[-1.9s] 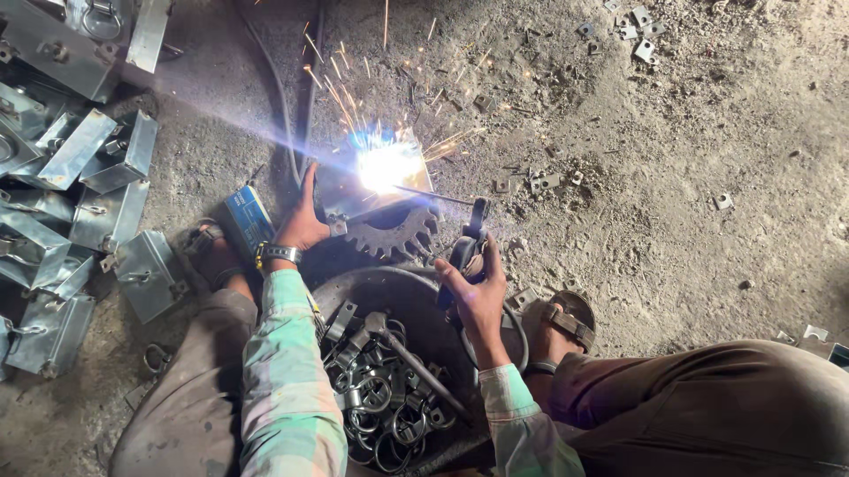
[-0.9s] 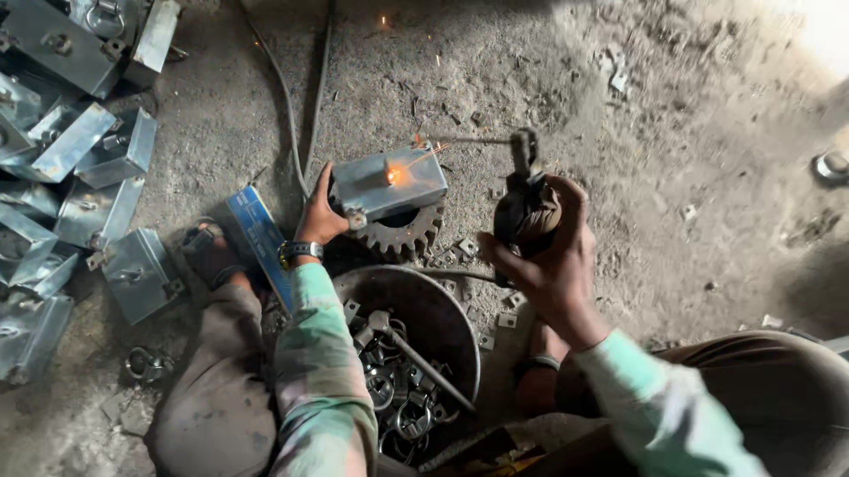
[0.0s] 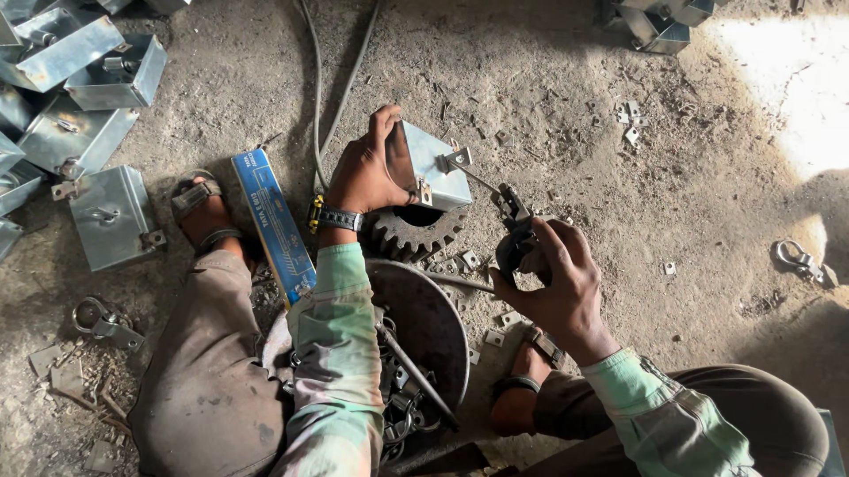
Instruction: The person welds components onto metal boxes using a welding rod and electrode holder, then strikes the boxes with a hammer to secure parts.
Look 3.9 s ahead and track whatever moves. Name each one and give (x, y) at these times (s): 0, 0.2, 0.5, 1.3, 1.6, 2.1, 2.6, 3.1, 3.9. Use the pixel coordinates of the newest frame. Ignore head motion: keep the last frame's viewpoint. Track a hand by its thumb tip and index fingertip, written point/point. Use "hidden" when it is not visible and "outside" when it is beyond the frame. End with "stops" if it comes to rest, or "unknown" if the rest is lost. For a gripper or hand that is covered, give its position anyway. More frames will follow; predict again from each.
galvanized metal box with tabs: (431, 167) (435, 168) (434, 164) (437, 167) (429, 164) (426, 164) (429, 166) (431, 163) (459, 129)
electrode holder with welding rod: (520, 238) (517, 235) (516, 234) (513, 232) (508, 234) (507, 235) (508, 238) (559, 221) (721, 250)
left hand: (422, 196)/(393, 106) (419, 197)/(395, 109) (416, 197)/(392, 110) (412, 183)/(397, 113) (417, 194)/(392, 107) (405, 188)/(393, 103) (411, 187)/(389, 105) (414, 191)/(394, 109) (444, 157)/(455, 39)
right hand: (496, 270)/(533, 219) (494, 265)/(528, 214) (493, 267)/(516, 217) (490, 261)/(522, 213) (484, 266)/(516, 217) (483, 265)/(507, 214) (481, 263)/(502, 213) (516, 248)/(558, 217) (721, 230)/(696, 245)

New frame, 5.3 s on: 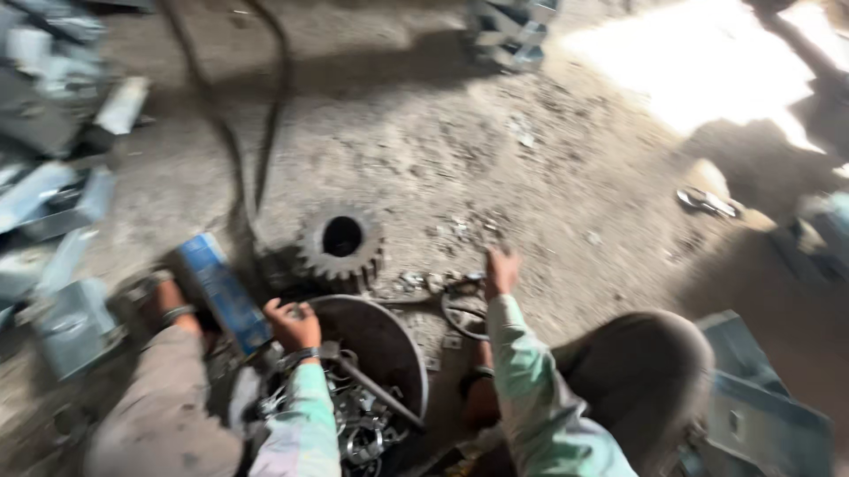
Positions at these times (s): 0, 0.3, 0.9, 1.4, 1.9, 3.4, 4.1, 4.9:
galvanized metal box with slot: (767, 431) (767, 431) (813, 377) (339, 179) (328, 224) stops
electrode holder with welding rod: (486, 272) (461, 276) stops
metal ring handle: hidden hidden hidden hidden hidden (323, 301) (323, 205) (323, 226)
left hand: (303, 303)/(275, 298) (307, 310)/(285, 305) (299, 308)/(284, 301) (288, 304)/(275, 302) (287, 304)/(277, 299) (210, 280)/(194, 282) (253, 254)/(241, 250) (314, 223)/(317, 216)
right hand: (487, 242)/(504, 239) (648, 284)/(644, 273) (787, 431)/(811, 411) (378, 225)/(367, 216) (347, 267)/(344, 263) (326, 293)/(328, 284) (311, 205)/(331, 207) (318, 234)/(320, 230)

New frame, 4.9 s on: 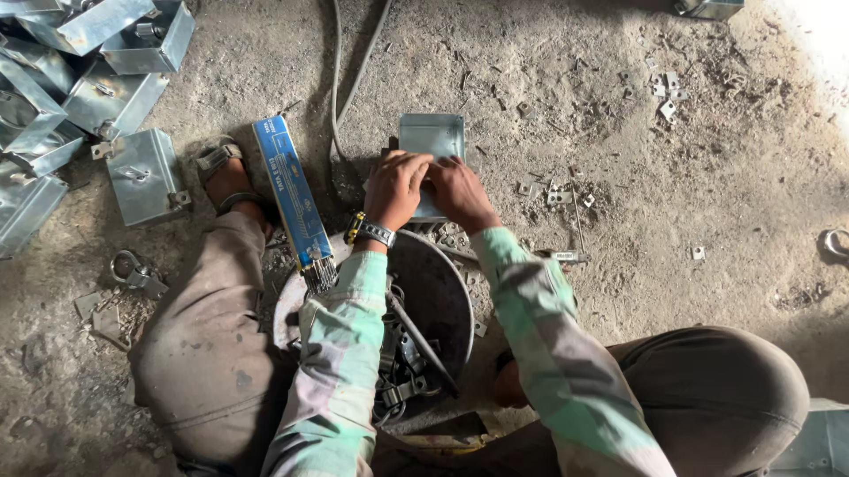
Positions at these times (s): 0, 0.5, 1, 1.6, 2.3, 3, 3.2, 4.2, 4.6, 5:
galvanized metal box with slot: (431, 152) (431, 152) (439, 165) (431, 161) (434, 143) (428, 190) (434, 187) (412, 181) (407, 167) (405, 175)
electrode holder with welding rod: (560, 257) (560, 257) (560, 257) (560, 257) (560, 257) (560, 257) (560, 257) (536, 276) (580, 242) (501, 278)
metal ring handle: (431, 170) (445, 177) (444, 162) (443, 151) (428, 136) hidden hidden hidden hidden hidden
small flat metal latch strip: hidden hidden hidden hidden hidden (450, 187) (443, 187) (407, 176) (405, 158) (402, 167)
left hand: (424, 166)/(429, 157) (435, 175)/(441, 159) (448, 152)/(438, 92) (469, 163)/(449, 123) (444, 172)/(431, 166) (388, 214)/(377, 200) (386, 197)/(363, 165) (406, 166)/(407, 165) (405, 149)/(404, 148) (396, 159)/(407, 156)
right hand: (422, 177)/(425, 172) (444, 183)/(466, 169) (469, 202)/(474, 201) (448, 195)/(456, 194) (488, 201)/(479, 200) (450, 192)/(459, 190) (446, 193)/(453, 192) (550, 260)/(540, 260) (531, 249)/(569, 262) (450, 276)/(489, 278)

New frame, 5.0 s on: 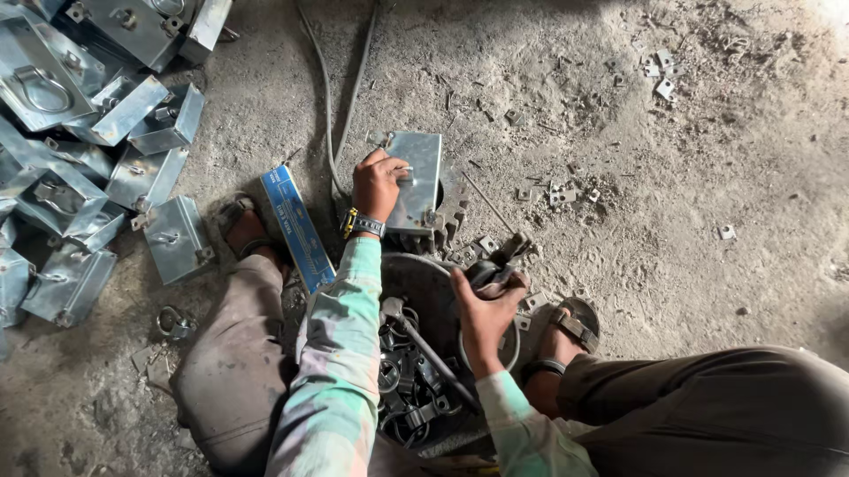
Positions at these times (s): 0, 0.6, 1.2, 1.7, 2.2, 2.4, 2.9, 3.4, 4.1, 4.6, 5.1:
electrode holder with welding rod: (495, 264) (477, 261) (481, 261) (482, 262) (486, 259) (486, 260) (489, 260) (490, 260) (492, 258) (529, 280) (542, 285)
right hand: (457, 270)/(499, 266) (444, 270)/(489, 255) (445, 271)/(487, 258) (445, 271)/(487, 257) (446, 271)/(485, 257) (445, 272)/(484, 256) (444, 273)/(485, 256) (442, 275)/(483, 257) (442, 272)/(481, 254) (563, 267)/(551, 270) (565, 274)/(549, 275)

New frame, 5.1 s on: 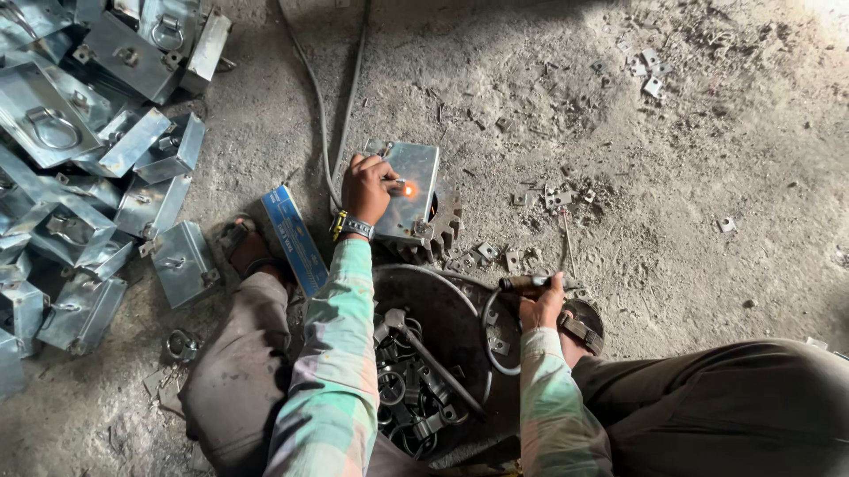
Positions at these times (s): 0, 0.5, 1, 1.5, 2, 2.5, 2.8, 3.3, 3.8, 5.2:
galvanized metal box with slot: (405, 191) (415, 189) (409, 213) (389, 208) (403, 192) (403, 190) (408, 189) (404, 192) (404, 182) (413, 207)
electrode holder with welding rod: (537, 284) (540, 300) (526, 295) (526, 295) (526, 295) (526, 295) (526, 295) (526, 295) (526, 295) (517, 275)
metal-handled hammer: (432, 360) (432, 360) (432, 360) (432, 360) (422, 339) (484, 238) (458, 219) (452, 233) (499, 244) (424, 346)
small flat metal latch strip: (395, 186) (398, 178) (388, 213) (377, 196) hidden hidden hidden hidden (381, 167) hidden
left hand: (394, 179)/(389, 179) (398, 173)/(388, 180) (366, 183)/(364, 186) (347, 192)/(358, 191) (417, 168)/(386, 156) (410, 167)/(372, 149) (419, 173)/(390, 163) (416, 180)/(381, 163) (345, 183)/(355, 175) (424, 253)/(425, 250)
right hand: (563, 274)/(548, 277) (547, 266)/(564, 271) (467, 232)/(468, 223) (454, 220)/(445, 209) (419, 356)/(436, 346) (488, 261)/(496, 262) (468, 248)/(474, 237) (463, 257)/(475, 246) (499, 264)/(505, 263) (546, 261)/(541, 268)

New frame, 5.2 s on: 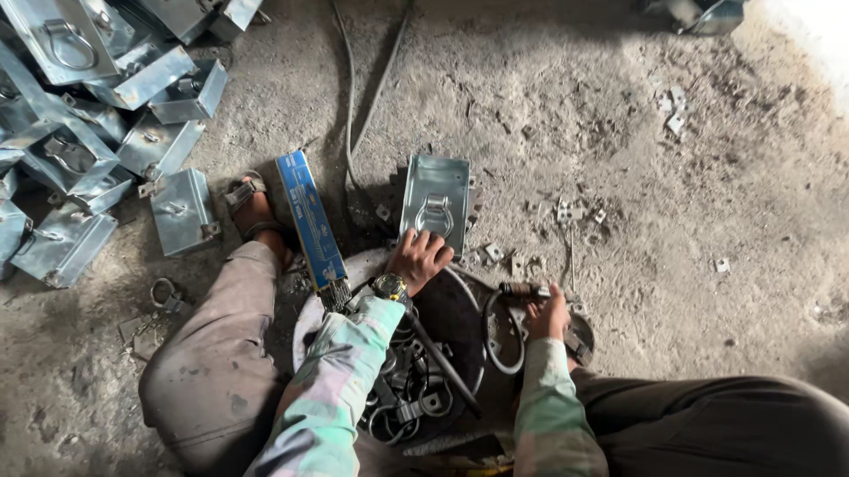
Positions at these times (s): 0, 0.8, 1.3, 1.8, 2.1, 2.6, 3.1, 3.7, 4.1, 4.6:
galvanized metal box with slot: (435, 204) (396, 190) (391, 192) (394, 192) (390, 194) (390, 191) stops
electrode holder with welding rod: (535, 291) (516, 261) (467, 243) (477, 233) (489, 231) (475, 232) (505, 220) (505, 227) (520, 217) (526, 218)
left hand: (439, 252)/(441, 250) (346, 171)/(357, 176) (347, 172)/(355, 172) (350, 173)/(353, 173) (346, 170)/(353, 170) (349, 169)/(352, 171) (348, 168)/(359, 172) stops
right hand: (555, 281)/(547, 286) (483, 263)/(530, 239) (427, 281)/(482, 245) (428, 276)/(480, 240) (429, 277)/(480, 240) (418, 286)/(453, 242) (431, 273)/(486, 237) (427, 275)/(477, 236) (433, 266)/(485, 230) (434, 267)/(481, 229)

